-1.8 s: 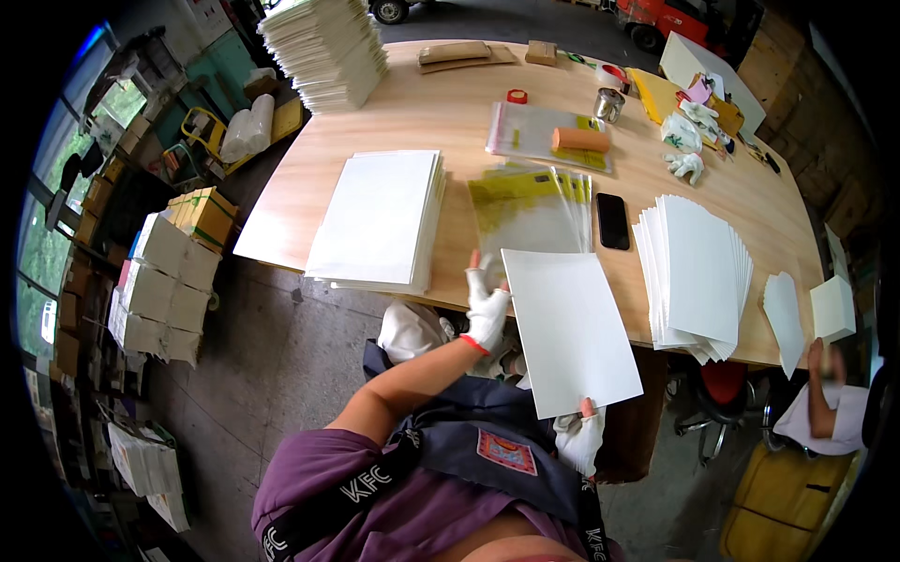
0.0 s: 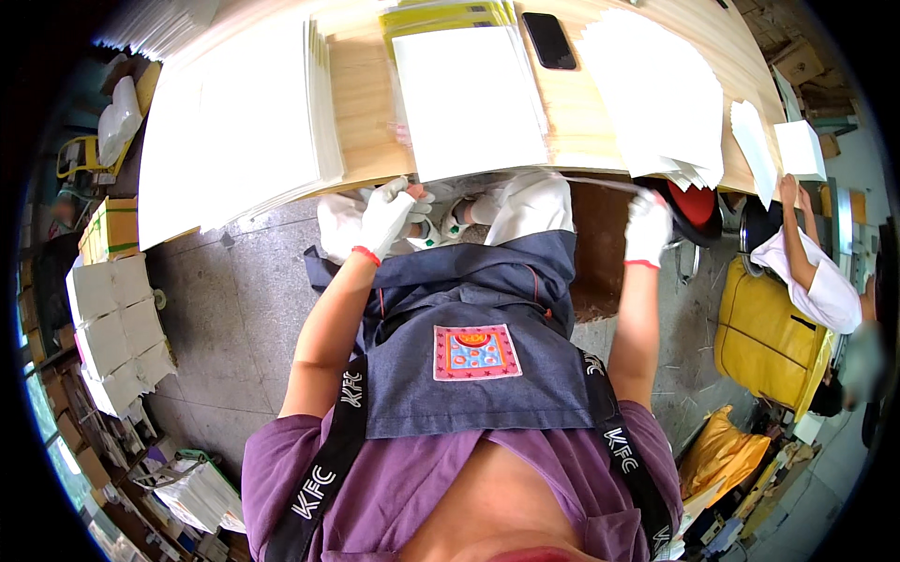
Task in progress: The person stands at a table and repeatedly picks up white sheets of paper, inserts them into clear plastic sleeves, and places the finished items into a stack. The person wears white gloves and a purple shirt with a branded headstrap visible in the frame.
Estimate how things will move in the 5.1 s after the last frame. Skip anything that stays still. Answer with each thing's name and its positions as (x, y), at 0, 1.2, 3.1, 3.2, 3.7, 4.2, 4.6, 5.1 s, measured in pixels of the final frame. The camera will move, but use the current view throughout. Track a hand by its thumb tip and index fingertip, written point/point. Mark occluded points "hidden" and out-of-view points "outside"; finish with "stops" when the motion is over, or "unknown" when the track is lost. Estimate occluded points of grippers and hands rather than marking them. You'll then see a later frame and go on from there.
white paper sheet: (468, 101) (436, 108) (261, 108) stops
clear plastic sleeve: (468, 104) (436, 108) (261, 108) stops
white paper sheet: (664, 91) (664, 91) (596, 158) (540, 216) (531, 177) (520, 175) (488, 149) (460, 97)
clear plastic sleeve: hidden hidden (436, 63) (448, 65) (449, 58) (447, 68) (466, 120) (460, 100)
left hand: (415, 189)/(419, 192) (377, 169)/(370, 162) (419, 125)/(427, 106) (416, 128)/(425, 112) (411, 113)/(434, 99) (443, 132)/(428, 113) (477, 188)/(479, 178) (422, 194)/(430, 196)
right hand: (639, 199)/(629, 193) (510, 179)/(506, 189) (670, 212)/(660, 198) (632, 233)/(614, 217) (590, 229)/(582, 223) (573, 236)/(563, 235) (535, 208)/(525, 202) (452, 197)/(449, 189)

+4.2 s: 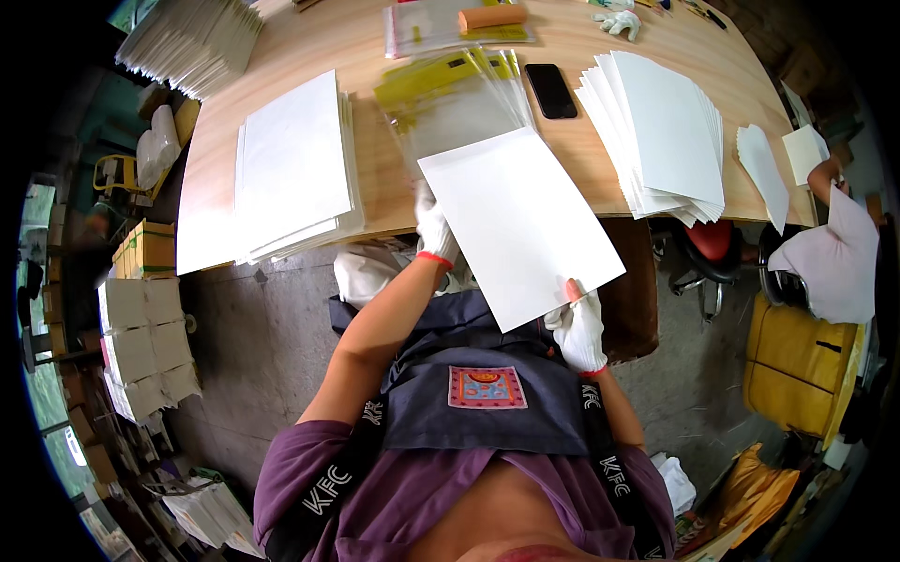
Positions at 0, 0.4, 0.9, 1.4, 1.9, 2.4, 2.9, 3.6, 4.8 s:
white paper sheet: (520, 225) (494, 202) (465, 154) (460, 158) (464, 159) (448, 167) (290, 160) stops
clear plastic sleeve: (453, 126) (475, 174) (467, 156) (461, 161) (464, 162) (449, 167) (290, 160) stops
white paper sheet: hidden hidden hidden hidden hidden hidden (663, 129) (663, 129) (643, 118)
clear plastic sleeve: hidden hidden hidden hidden hidden hidden (451, 144) (451, 144) (454, 118)
left hand: (453, 187)/(439, 169) (488, 238)/(490, 228) (437, 244)/(445, 246) (423, 242)/(430, 245) (430, 250)/(432, 237) (403, 233)/(398, 221) (243, 239)/(235, 225) (463, 232)/(461, 199) (427, 187)/(436, 171)
right hand: (574, 280)/(565, 279) (541, 255)/(532, 250) (463, 248)/(461, 240) (595, 241)/(588, 241) (531, 240)/(533, 216) (536, 213)/(539, 219) (374, 207)/(377, 215) (652, 191)/(657, 180) (678, 192)/(671, 202)

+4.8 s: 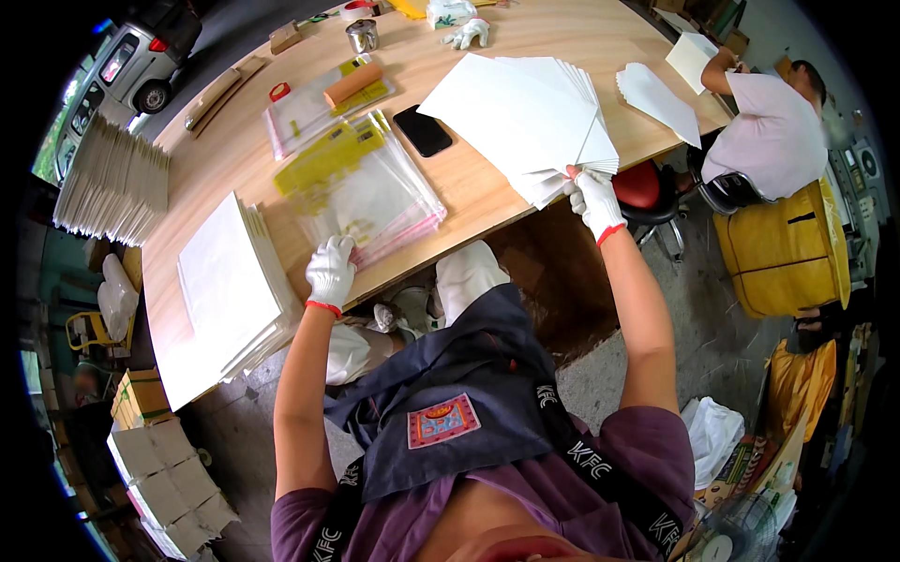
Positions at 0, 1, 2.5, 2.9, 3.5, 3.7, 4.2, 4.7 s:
white paper sheet: (509, 115) (454, 274) (371, 218) (369, 225) (368, 229) (368, 241) (276, 263) (224, 293)
clear plastic sleeve: (342, 197) (346, 194) (369, 222) (367, 229) (368, 233) (367, 242) (275, 264) (224, 293)
left hand: (348, 265)/(350, 248) (340, 257)/(344, 245) (382, 304)/(389, 302) (366, 308)/(375, 308) (373, 323)/(367, 308) (358, 318)/(352, 313) (260, 350)/(256, 340) (229, 397)/(210, 393)
right hand: (567, 166)/(566, 178) (530, 288)/(525, 285) (406, 294)/(400, 292) (443, 260)/(438, 264) (451, 278)/(442, 259) (445, 257)/(453, 250) (370, 281)/(365, 279) (350, 259)/(355, 268)

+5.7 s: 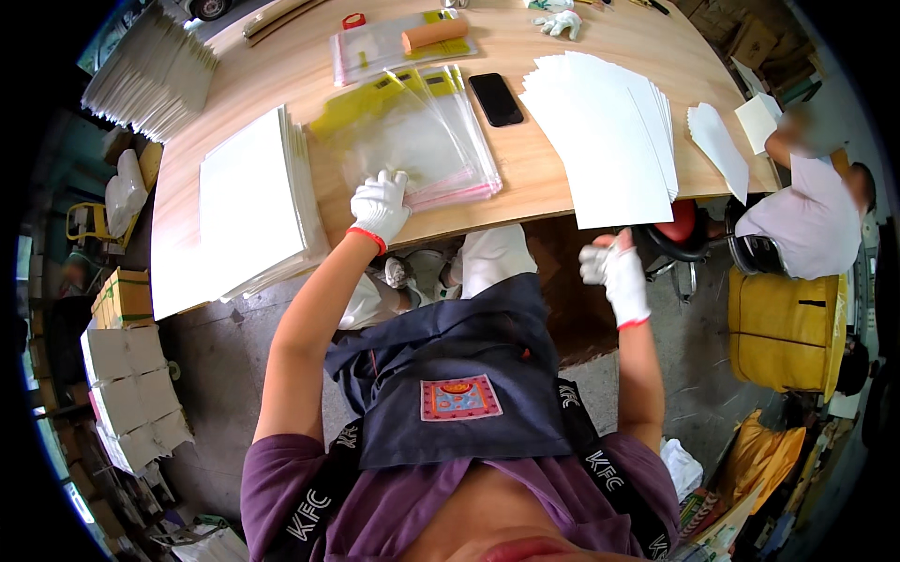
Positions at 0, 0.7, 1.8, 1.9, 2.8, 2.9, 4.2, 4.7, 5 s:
white paper sheet: (610, 148) (487, 248) (475, 234) (470, 230) (420, 171) (421, 176) (352, 176) (246, 200) (246, 200)
clear plastic sleeve: (387, 148) (385, 143) (388, 157) (408, 162) (418, 174) (420, 178) (351, 176) (246, 200) (246, 200)
left hand: (401, 206)/(398, 188) (380, 210)/(384, 189) (447, 212)/(446, 195) (458, 238)/(459, 222) (389, 262)/(397, 262) (388, 266)/(395, 267) (307, 262)/(300, 243) (217, 294)/(203, 286) (301, 318)/(291, 300)
right hand: (628, 230)/(607, 244) (572, 251)/(556, 232) (546, 276)/(533, 265) (534, 275)/(522, 269) (414, 267)/(414, 259) (469, 252)/(466, 250) (444, 227)/(437, 223) (365, 206)/(368, 225) (595, 175)/(602, 165)

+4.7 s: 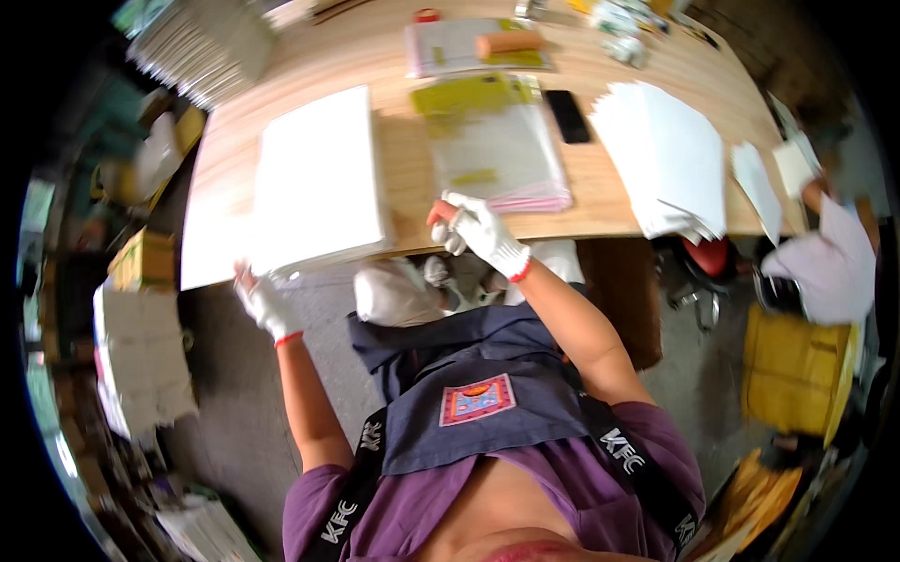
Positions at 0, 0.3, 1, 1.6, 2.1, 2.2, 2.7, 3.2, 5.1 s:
white paper sheet: (671, 155) (671, 155) (677, 182) (559, 261) (560, 231) (558, 232) (549, 233) (494, 174) (498, 180)
clear plastic sleeve: (481, 143) (481, 143) (481, 140) (483, 139) (489, 131) (487, 129) (469, 144) (494, 176) (498, 182)
left hand: (260, 272)/(244, 262) (345, 307)/(337, 288) (467, 202)/(470, 182) (454, 196)/(462, 184) (456, 183)/(473, 167) (454, 189)/(470, 168) (515, 210)/(514, 192) (497, 263)/(506, 263) (453, 268)/(457, 256)
right hand: (446, 203)/(444, 223) (656, 204)/(663, 195) (663, 255)/(650, 266) (635, 275)/(622, 265) (614, 270)/(608, 264) (610, 272)/(603, 267) (607, 282)/(595, 273) (543, 262)/(524, 252) (552, 268)/(556, 253)

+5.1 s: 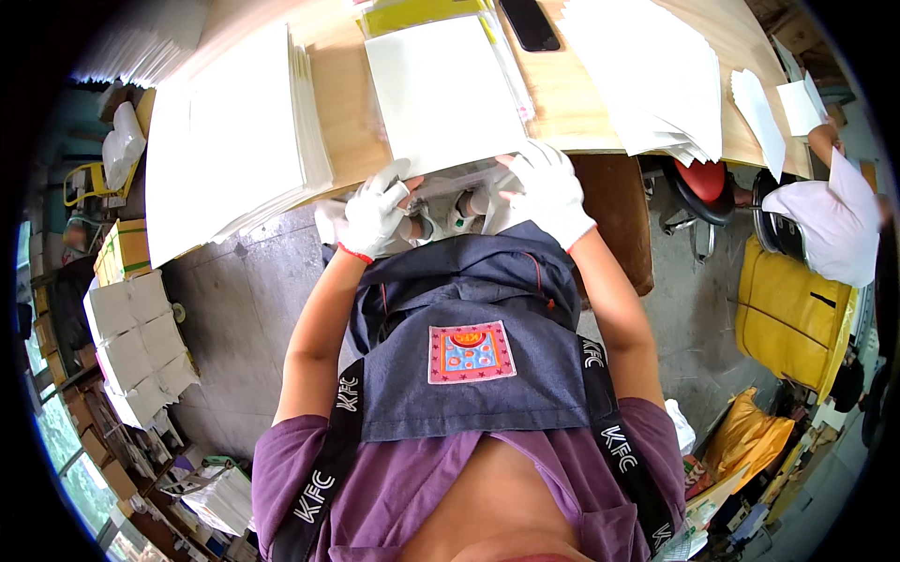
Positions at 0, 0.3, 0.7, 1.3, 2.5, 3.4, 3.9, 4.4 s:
white paper sheet: (444, 96) (427, 119) (338, 111) (249, 124) (242, 135) stops
clear plastic sleeve: (444, 98) (427, 119) (338, 111) (249, 124) (242, 135) stops
white paper sheet: (661, 70) (661, 70) (661, 70) (661, 70) (647, 82) (514, 197) (543, 139) (533, 130)
clear plastic sleeve: hidden hidden (423, 78) (423, 78) (439, 62) (440, 56) (403, 45) (391, 62)
left hand: (406, 197)/(408, 183) (379, 192)/(373, 187) (278, 203)/(276, 184) (207, 209)/(200, 194) (436, 117)/(437, 90) (400, 123)/(414, 103) (424, 119)/(434, 94) (459, 112)/(441, 96)
right hand: (517, 190)/(521, 173) (512, 162)/(523, 166) (442, 165)/(434, 165) (288, 140)/(307, 109) (638, 156)/(650, 155) (610, 217)/(588, 197) (600, 207)/(584, 197) (596, 203)/(579, 192)

